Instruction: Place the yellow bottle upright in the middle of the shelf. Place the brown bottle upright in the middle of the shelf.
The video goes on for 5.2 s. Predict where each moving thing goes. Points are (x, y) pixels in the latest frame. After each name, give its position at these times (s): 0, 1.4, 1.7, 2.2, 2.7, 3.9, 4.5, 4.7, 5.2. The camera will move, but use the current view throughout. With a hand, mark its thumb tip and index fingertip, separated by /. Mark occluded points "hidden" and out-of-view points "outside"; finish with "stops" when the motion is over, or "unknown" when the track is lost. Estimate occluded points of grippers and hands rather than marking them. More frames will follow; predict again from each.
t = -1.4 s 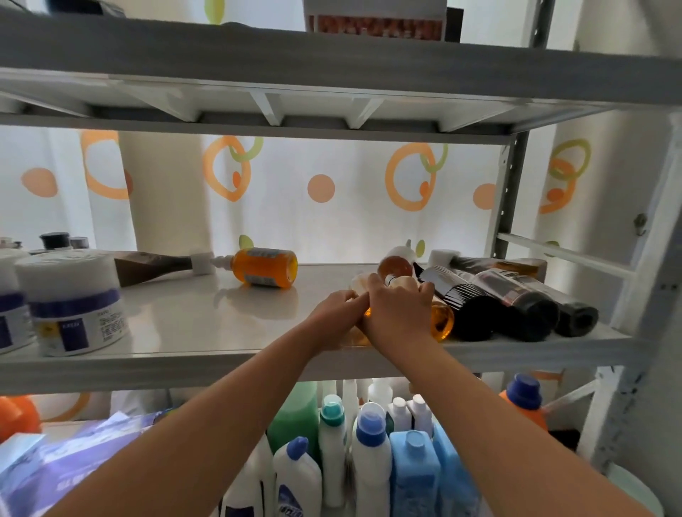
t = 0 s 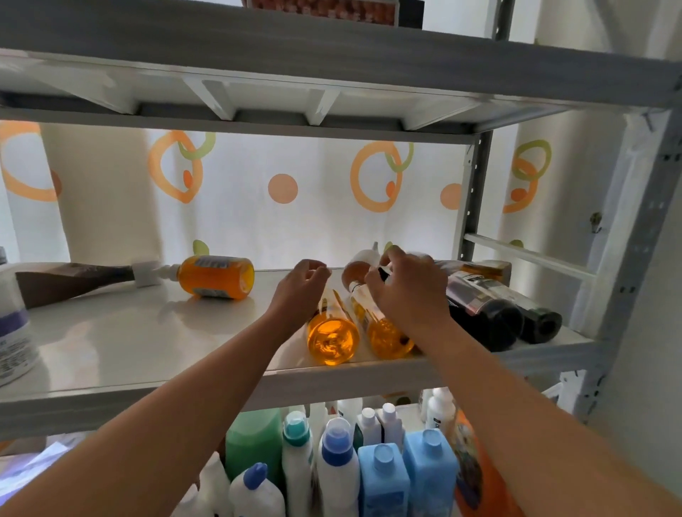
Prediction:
square brown bottle with white cap: (477, 272) (455, 254) (453, 236) (355, 239) (275, 258) (281, 312) (291, 322) (293, 323) (298, 322)
left hand: (327, 264)/(326, 264) (399, 242)/(404, 235) (397, 238)/(403, 231) (368, 243)/(368, 249) (256, 251)/(270, 254) (266, 307)/(266, 324) (263, 305)/(256, 327) (263, 301)/(258, 327) (263, 302)/(262, 327)
right hand: (370, 261)/(383, 257) (463, 261)/(479, 229) (460, 244)/(484, 209) (358, 243)/(387, 206) (250, 274)/(275, 232) (240, 324)/(272, 294) (272, 328)/(280, 307) (281, 333)/(277, 313) (280, 332)/(278, 311)

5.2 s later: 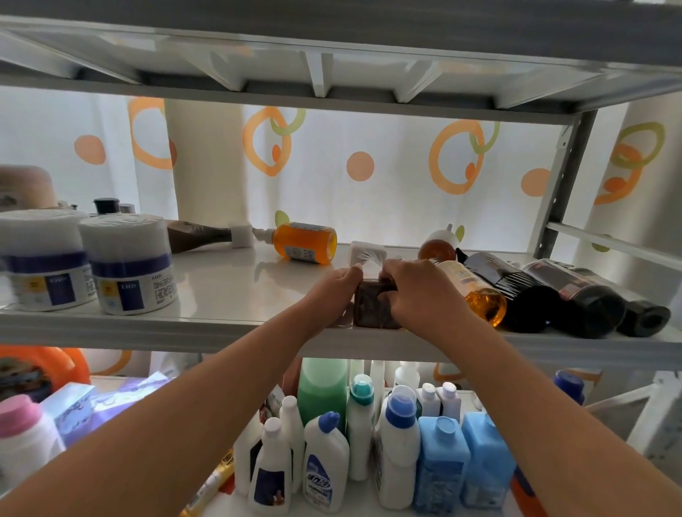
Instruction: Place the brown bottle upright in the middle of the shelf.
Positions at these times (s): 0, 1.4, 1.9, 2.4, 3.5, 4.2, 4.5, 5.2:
square brown bottle with white cap: (194, 235) hidden hidden (194, 213) (285, 244) (294, 284) (303, 284) (323, 287)
left hand: (360, 265)/(360, 287) (214, 221)/(224, 214) unknown

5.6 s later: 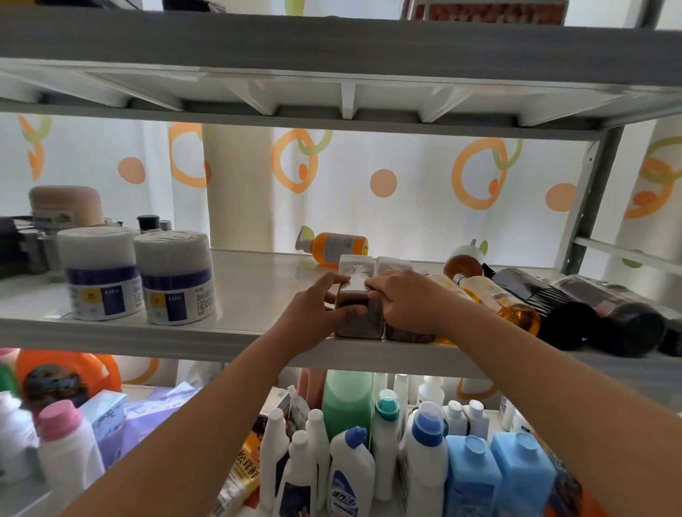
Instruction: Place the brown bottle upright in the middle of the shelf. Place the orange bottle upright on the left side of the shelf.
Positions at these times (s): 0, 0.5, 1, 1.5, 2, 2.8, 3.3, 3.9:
orange pump bottle: (338, 248) (338, 248) (338, 248) (334, 244) (332, 248) (307, 241) (296, 266) (305, 271)
left hand: (362, 303)/(350, 276) (357, 306)/(348, 276) (352, 280)/(350, 276) (316, 243)/(315, 245) (309, 254)/(308, 255) (303, 247)/(293, 241) (272, 240)/(284, 251) (313, 272)/(301, 259)
right hand: (371, 294)/(365, 290) (367, 290)/(361, 287) (360, 272)/(366, 284) (348, 240)/(347, 225) (346, 250)/(354, 231) (315, 254)/(322, 222) (295, 283)/(276, 241) (315, 270)/(298, 257)

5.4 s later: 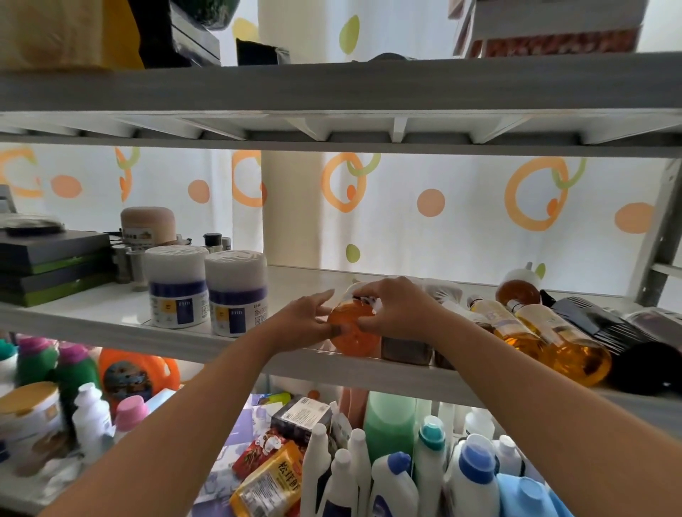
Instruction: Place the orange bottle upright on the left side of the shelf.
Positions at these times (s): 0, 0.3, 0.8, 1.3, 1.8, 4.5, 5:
round reddish-brown bottle with white top: (519, 290) (519, 290) (519, 290) (519, 295) (521, 297) (300, 322) (307, 314)
left hand: (353, 326)/(344, 294) (354, 269)/(346, 263) (441, 258)/(439, 252) (470, 272)/(465, 262) (475, 279)/(478, 269) (279, 289)/(291, 303) (296, 288)/(304, 284)
right hand: (349, 320)/(346, 302) (364, 289)/(364, 272) (449, 278)/(452, 254) (500, 283)/(509, 256) (495, 286)/(498, 269) (287, 319)/(296, 296) (291, 323)/(298, 280)

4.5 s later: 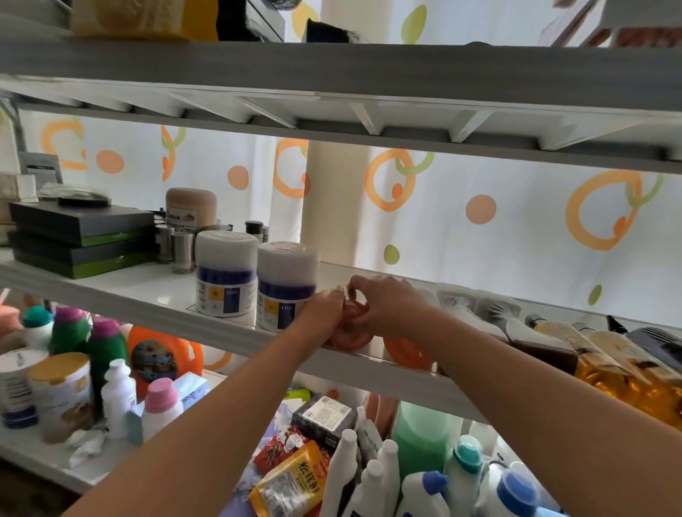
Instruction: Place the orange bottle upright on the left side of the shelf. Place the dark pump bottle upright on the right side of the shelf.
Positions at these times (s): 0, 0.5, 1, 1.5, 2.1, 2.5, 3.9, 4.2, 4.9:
round reddish-brown bottle with white top: (350, 323) (361, 316) (361, 305) (364, 305) (342, 312) (342, 312) hidden hidden hidden
left hand: (332, 286)/(341, 302) (355, 288)/(360, 283) (378, 326)/(370, 286) (387, 316)/(373, 278) (524, 296)/(517, 265) outside/(674, 309) outside outside outside
right hand: (341, 319)/(349, 296) (348, 324)/(355, 279) (395, 335)/(380, 303) (398, 342)/(375, 296) (514, 327)/(503, 284) (669, 349)/(654, 308) outside outside outside

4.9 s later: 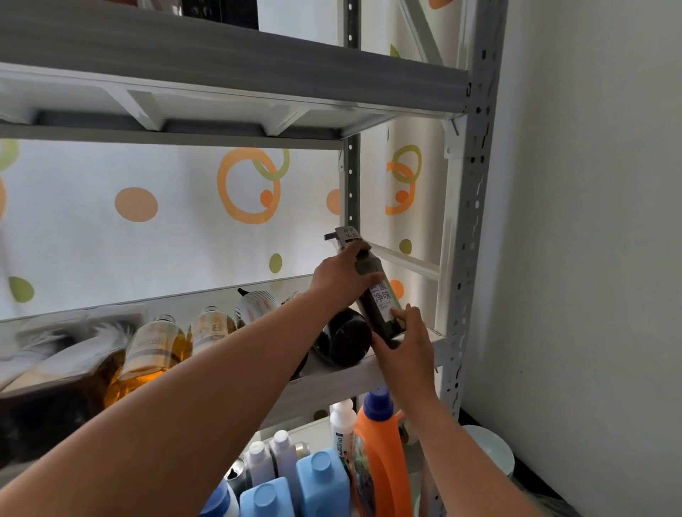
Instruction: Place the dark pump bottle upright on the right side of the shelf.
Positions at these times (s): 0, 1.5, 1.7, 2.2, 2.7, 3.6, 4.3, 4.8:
dark green pump bottle with white label: (374, 290) (388, 291) stops
dark brown pump bottle with pinkish label: (343, 336) (343, 336) (343, 336) (319, 321) (323, 325) (331, 305) (341, 302) (342, 302)
left hand: (379, 270)/(367, 244) (354, 274)/(379, 266) (327, 265)/(345, 268) (315, 282)/(312, 273) (326, 277)/(315, 277) (346, 272)/(330, 253) (361, 283)/(349, 240) (363, 302)/(355, 255)
right hand: (363, 329)/(390, 318) (389, 322)/(419, 294) (340, 313)/(352, 291) (306, 336)/(326, 306) (312, 339)/(333, 310) (305, 341)/(350, 306) (320, 353)/(361, 322) (321, 348)/(363, 323)

